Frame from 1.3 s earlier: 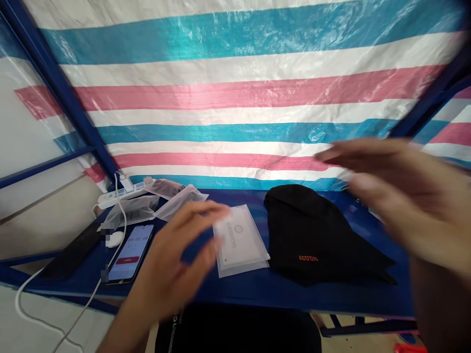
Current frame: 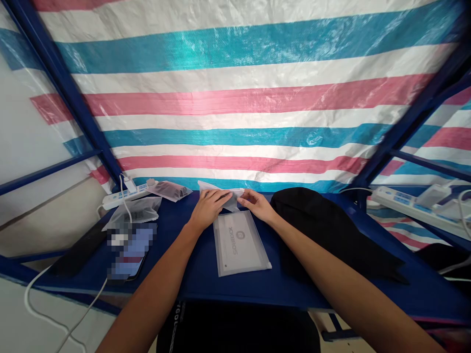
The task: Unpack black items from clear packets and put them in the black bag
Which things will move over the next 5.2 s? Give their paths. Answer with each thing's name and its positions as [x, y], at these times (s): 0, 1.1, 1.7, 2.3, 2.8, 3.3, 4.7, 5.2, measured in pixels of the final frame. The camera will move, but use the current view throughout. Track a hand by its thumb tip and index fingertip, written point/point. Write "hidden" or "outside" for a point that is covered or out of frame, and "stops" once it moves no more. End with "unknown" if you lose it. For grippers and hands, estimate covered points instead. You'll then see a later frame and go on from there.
frosted clear packet: [223, 198] [227, 197] [219, 196] [222, 195] [232, 192] [234, 194] [236, 187] [217, 184]
black fabric balaclava: hidden hidden hidden hidden [230, 195] [235, 196] [243, 192] [252, 187]
left hand: [219, 206]/[234, 195] [220, 199]/[219, 195] [228, 206]/[230, 200] [227, 202]/[230, 201] [213, 195]/[213, 195] [222, 200]/[228, 199] [216, 188]/[214, 191] [203, 186]/[199, 184]
right hand: [239, 201]/[238, 197] [244, 198]/[244, 197] [239, 204]/[233, 205] [240, 202]/[237, 204] [252, 194]/[252, 195] [244, 198]/[236, 191] [245, 198]/[242, 191] [260, 189]/[250, 188]

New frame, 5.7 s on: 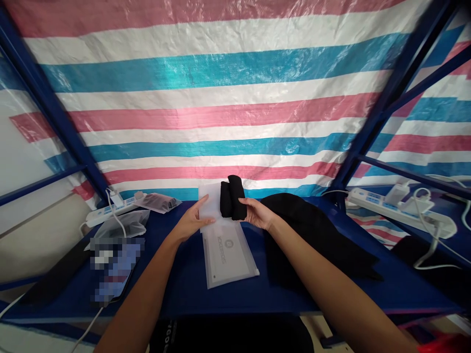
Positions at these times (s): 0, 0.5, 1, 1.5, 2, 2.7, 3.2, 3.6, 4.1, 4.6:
frosted clear packet: [210, 202] [223, 221] [225, 240] [226, 251] stops
black fabric balaclava: [233, 198] [246, 209] [247, 223] [249, 206] [240, 218] [224, 211] [283, 222] [312, 246] stops
left hand: [215, 219]/[209, 195] [210, 209]/[205, 194] [214, 215]/[212, 204] [218, 223]/[217, 213] [231, 234]/[233, 209] [192, 195]/[198, 195] [243, 187]/[236, 178] [276, 196]/[263, 179] [223, 216]/[221, 211] [223, 224]/[221, 214]
right hand: [238, 200]/[233, 202] [254, 208]/[250, 211] [255, 218]/[251, 224] [258, 208]/[255, 211] [246, 217]/[240, 213] [248, 215]/[247, 212] [311, 231]/[307, 223] unknown

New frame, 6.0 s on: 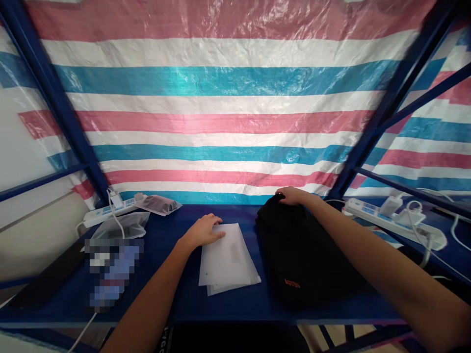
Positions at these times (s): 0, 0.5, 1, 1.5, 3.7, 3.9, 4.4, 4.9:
frosted clear packet: [225, 255] [232, 249] [226, 207] [223, 221] [218, 235] [218, 235] [219, 235] [223, 231]
empty frosted packets with logo: [231, 286] [234, 271] [229, 218] [225, 232] hidden hidden hidden hidden
smartphone: [116, 276] [116, 276] [116, 276] [116, 276] [116, 275] [117, 276] [159, 279] [170, 279]
left hand: [226, 233]/[224, 224] [222, 225]/[218, 226] [211, 203]/[207, 195] [208, 207]/[208, 204] [118, 286]/[108, 263] [122, 287]/[115, 261] [165, 304]/[155, 264] [152, 232]/[140, 219]
right hand: [280, 201]/[274, 194] [237, 213]/[234, 208] [242, 206]/[238, 203] [240, 208]/[236, 206] [236, 225]/[231, 220] [236, 225]/[231, 221] [236, 225]/[231, 220] [241, 222]/[233, 218]

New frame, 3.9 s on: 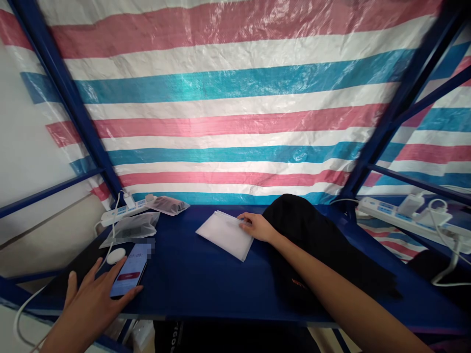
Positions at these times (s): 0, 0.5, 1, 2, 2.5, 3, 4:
frosted clear packet: [224, 234] [225, 235] [230, 231] [231, 233] [235, 234] stops
smartphone: [132, 271] [169, 275] [179, 275] stops
clear packet with black item: [131, 228] [131, 228] [129, 229] [179, 217] [203, 212] [200, 214] [214, 206]
left hand: [136, 281]/[129, 257] [175, 299]/[166, 261] [162, 231]/[151, 218] [208, 214]/[211, 214] [206, 218]/[209, 212] [195, 224]/[195, 209] [199, 212]/[198, 213]
right hand: [242, 225]/[237, 221] [242, 225]/[237, 220] [247, 222]/[240, 218] [234, 226]/[229, 211] [229, 228]/[221, 218] [230, 234]/[220, 224] [238, 216]/[235, 199]

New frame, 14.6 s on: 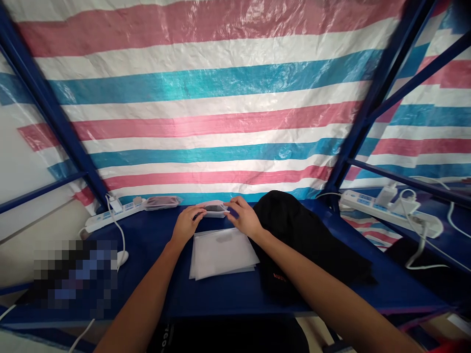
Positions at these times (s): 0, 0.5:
left hand: [204, 213]/[208, 212] [214, 218]/[218, 214]
right hand: [225, 214]/[222, 207] [223, 217]/[224, 218]

